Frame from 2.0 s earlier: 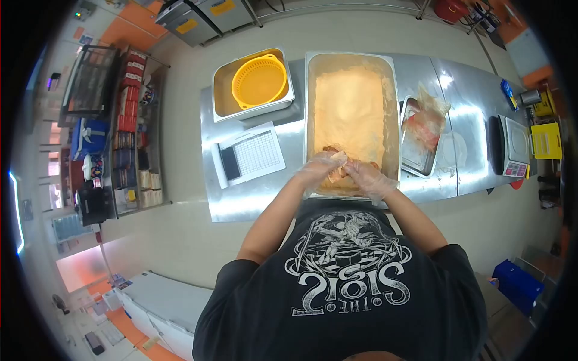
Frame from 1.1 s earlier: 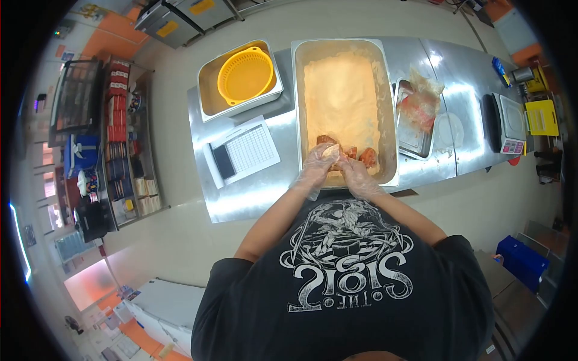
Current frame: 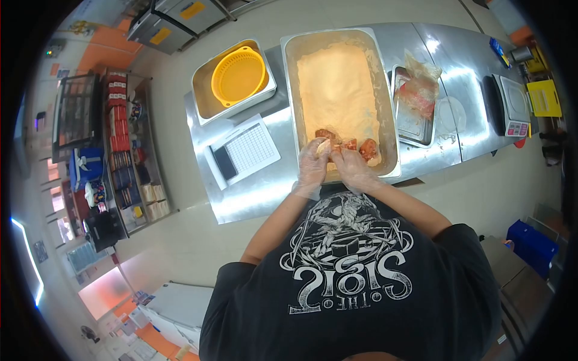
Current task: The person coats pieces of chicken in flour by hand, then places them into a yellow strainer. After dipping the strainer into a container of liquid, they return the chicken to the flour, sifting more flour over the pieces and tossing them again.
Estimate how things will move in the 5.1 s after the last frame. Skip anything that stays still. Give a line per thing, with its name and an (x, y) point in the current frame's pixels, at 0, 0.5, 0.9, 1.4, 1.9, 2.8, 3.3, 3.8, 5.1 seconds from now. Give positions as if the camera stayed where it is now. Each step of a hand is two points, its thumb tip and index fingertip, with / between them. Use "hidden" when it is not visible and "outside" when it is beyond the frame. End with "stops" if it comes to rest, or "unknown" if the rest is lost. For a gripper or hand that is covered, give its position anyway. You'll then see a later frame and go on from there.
raw chicken piece: (326, 149) (325, 151) (328, 159) (325, 165) (325, 165) (325, 165) hidden hidden hidden
raw chicken piece with pale skin: (325, 134) (325, 134) (325, 143) (334, 147) (332, 142) (335, 138) stops
left hand: (327, 147)/(325, 141) (327, 148)/(325, 153) (334, 162)/(323, 162) (329, 152)/(322, 154) (329, 131)/(336, 143) (337, 144)/(339, 140) (340, 149)/(342, 142) (340, 152)/(341, 148) (341, 143)/(343, 143)
right hand: (334, 155)/(334, 152) (342, 141)/(348, 145) (328, 144)/(322, 137) (341, 151)/(343, 146) (341, 148)/(341, 138) (343, 147)/(343, 150) (344, 154)/(347, 156) (346, 150)/(345, 155) (343, 153)/(343, 153)

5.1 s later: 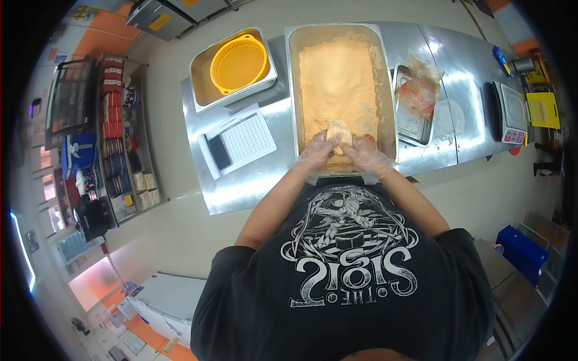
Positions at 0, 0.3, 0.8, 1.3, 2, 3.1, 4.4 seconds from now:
left hand: (341, 137)/(343, 136) (343, 141)/(344, 134) (332, 129)/(330, 134) (336, 150)/(326, 146) (342, 143)/(334, 148) (324, 126)/(316, 128) (330, 137)/(314, 132)
right hand: (343, 146)/(343, 147) (342, 150)/(347, 153) (344, 130)/(348, 134) (320, 105)/(322, 93) (345, 142)/(348, 141) (340, 133)/(342, 130) (308, 77)/(315, 67)

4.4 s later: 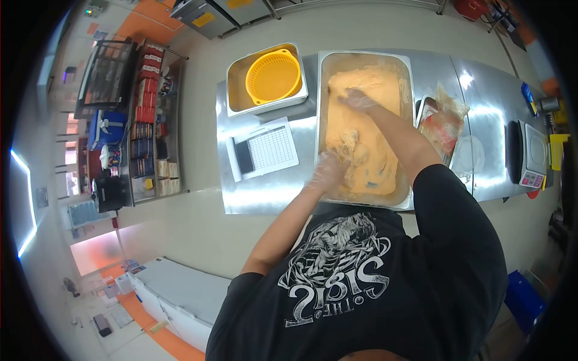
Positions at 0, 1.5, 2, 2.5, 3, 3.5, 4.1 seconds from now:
left hand: (349, 161)/(335, 154) (353, 159)/(345, 153) (348, 153)/(338, 153) (361, 163)/(354, 160) (353, 156)/(352, 148) (349, 157)/(342, 152) (362, 172)/(359, 166)
right hand: (338, 99)/(347, 90) (355, 147)/(358, 139) (359, 168)/(366, 165) (348, 167)/(355, 159) (354, 152)/(358, 142) (354, 161)/(352, 157) (361, 157)/(355, 166)

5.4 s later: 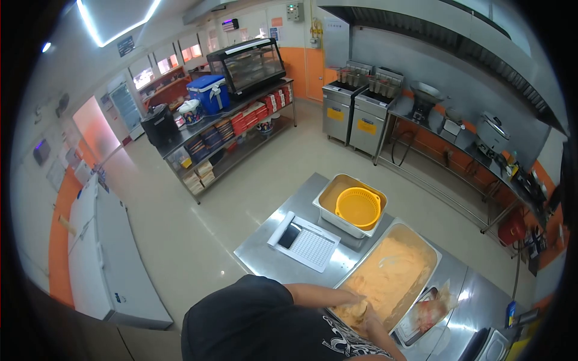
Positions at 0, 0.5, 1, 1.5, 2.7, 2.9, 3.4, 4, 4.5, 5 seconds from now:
left hand: (359, 303)/(355, 302) (359, 301)/(356, 299) (362, 306)/(356, 300) (366, 291)/(357, 286) (364, 290)/(358, 288) (363, 291)/(359, 288) (357, 304)/(351, 299) (366, 298)/(360, 294) (370, 294)/(357, 290) (367, 298)/(360, 295)
right hand: (370, 301)/(359, 305) (359, 305)/(361, 305) (383, 273)/(385, 269) (372, 301)/(371, 299) (381, 280)/(383, 285) (362, 290)/(365, 292) (367, 308)/(367, 314) (373, 301)/(380, 303) (368, 306)/(365, 312) (379, 297)/(378, 303)

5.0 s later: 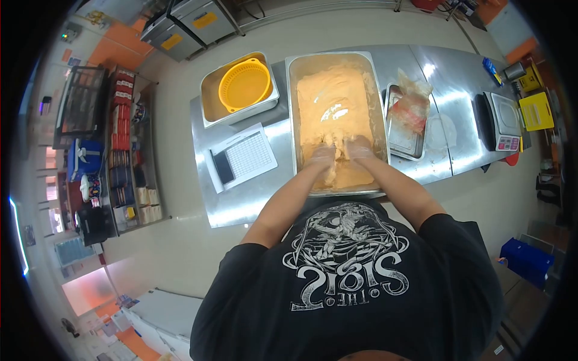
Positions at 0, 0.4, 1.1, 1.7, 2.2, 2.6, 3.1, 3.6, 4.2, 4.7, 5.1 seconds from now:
left hand: (335, 149)/(328, 150) (332, 161)/(325, 157) (332, 149)/(324, 156) (331, 148)/(326, 152) (329, 159)/(320, 152) (335, 178)/(323, 177) (328, 172)/(325, 171) (333, 180)/(327, 174) (340, 154)/(329, 143) (323, 172)/(324, 165) (325, 162)/(319, 159)
right hand: (345, 138)/(351, 143) (336, 133)/(345, 128) (339, 150)/(344, 154) (337, 136)/(346, 133) (337, 155)/(350, 148) (354, 168)/(357, 163) (338, 170)/(342, 169) (342, 166)/(345, 166) (343, 143)/(340, 134) (337, 148)/(338, 142) (314, 149)/(321, 145)

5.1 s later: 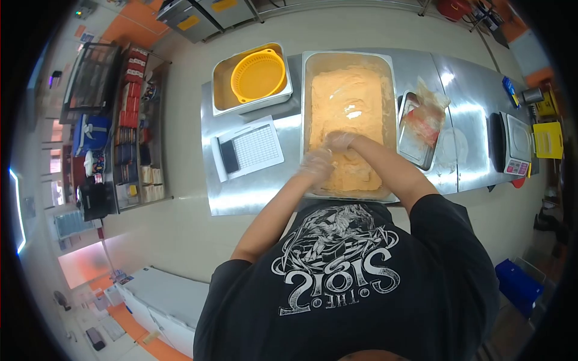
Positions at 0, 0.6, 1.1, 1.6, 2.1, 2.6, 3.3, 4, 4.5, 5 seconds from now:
left hand: (332, 165)/(327, 160) (333, 169)/(331, 164) (329, 150)/(329, 148) (345, 162)/(342, 164) (336, 149)/(331, 152) (336, 168)/(332, 164) (345, 162)/(330, 157) (336, 145)/(336, 155) (342, 163)/(333, 148) (341, 152)/(330, 156)
right hand: (323, 149)/(330, 145) (341, 164)/(349, 157) (356, 142)/(357, 129) (336, 163)/(349, 151) (342, 145)/(351, 145) (351, 97)/(357, 92) (357, 157)/(365, 156) (335, 157)/(340, 158) (358, 154)/(358, 153) (344, 156)/(351, 163)

